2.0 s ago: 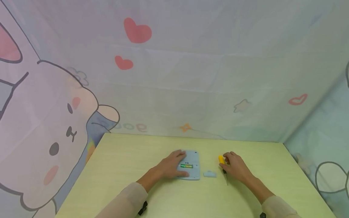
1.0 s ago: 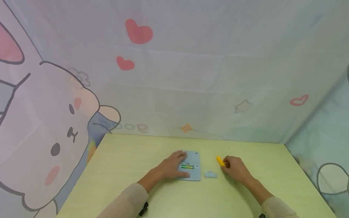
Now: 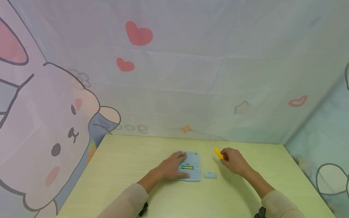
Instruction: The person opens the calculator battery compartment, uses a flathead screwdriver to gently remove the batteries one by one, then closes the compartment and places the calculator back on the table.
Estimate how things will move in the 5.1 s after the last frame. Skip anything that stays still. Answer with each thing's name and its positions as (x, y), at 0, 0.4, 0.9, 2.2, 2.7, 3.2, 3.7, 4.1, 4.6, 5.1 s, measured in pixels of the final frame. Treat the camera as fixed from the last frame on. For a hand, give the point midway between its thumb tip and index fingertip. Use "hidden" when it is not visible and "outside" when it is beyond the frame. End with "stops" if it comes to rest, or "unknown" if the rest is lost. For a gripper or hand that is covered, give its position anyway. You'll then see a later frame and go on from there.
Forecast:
yellow-handled screwdriver: (221, 157) (218, 157) (216, 156) (211, 158) (211, 156) (210, 155) (208, 155) (206, 152) (205, 150) (203, 151)
right hand: (216, 154) (213, 154) (210, 154) (206, 156) (205, 154) (204, 152) (202, 152) (201, 150) (200, 147) (199, 147)

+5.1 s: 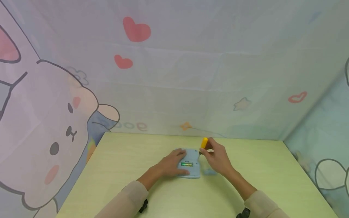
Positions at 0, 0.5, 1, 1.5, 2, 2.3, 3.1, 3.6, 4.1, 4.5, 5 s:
yellow-handled screwdriver: (202, 148) (201, 149) (198, 151) (195, 155) (196, 155) (201, 154) (205, 155) (204, 154) (201, 154) (206, 153) (209, 154)
right hand: (198, 145) (196, 147) (194, 149) (191, 152) (191, 155) (194, 154) (199, 153) (198, 153) (194, 153) (199, 151) (202, 151)

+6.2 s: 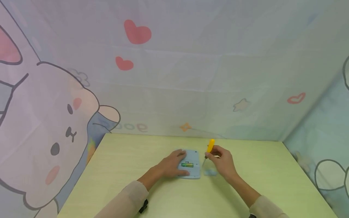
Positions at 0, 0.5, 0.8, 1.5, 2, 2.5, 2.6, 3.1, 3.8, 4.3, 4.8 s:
yellow-handled screwdriver: (209, 151) (212, 152) (213, 151) (216, 156) (219, 158) (220, 161) (220, 162) (220, 165) stops
right hand: (203, 148) (208, 149) (209, 149) (212, 154) (216, 155) (217, 158) (217, 159) (217, 162) stops

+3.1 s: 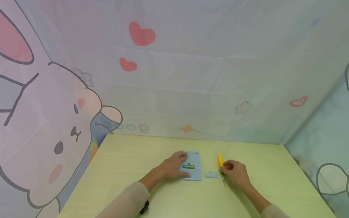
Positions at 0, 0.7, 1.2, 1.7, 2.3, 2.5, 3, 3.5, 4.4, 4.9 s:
right hand: (218, 164) (217, 165) (217, 165) (217, 164) (212, 160) (208, 160) (200, 162) (197, 163) (190, 162) (188, 163)

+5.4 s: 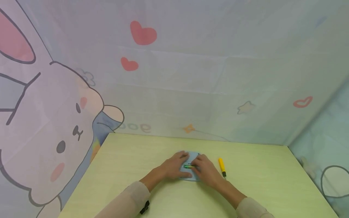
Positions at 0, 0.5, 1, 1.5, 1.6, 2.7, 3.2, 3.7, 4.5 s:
green battery: (190, 167) (190, 167) (189, 167) (190, 167) (190, 167) (199, 162) (203, 158) (207, 158) (212, 156)
right hand: (189, 164) (188, 165) (190, 164) (189, 165) (190, 164) (197, 159) (200, 157) (203, 157) (208, 155)

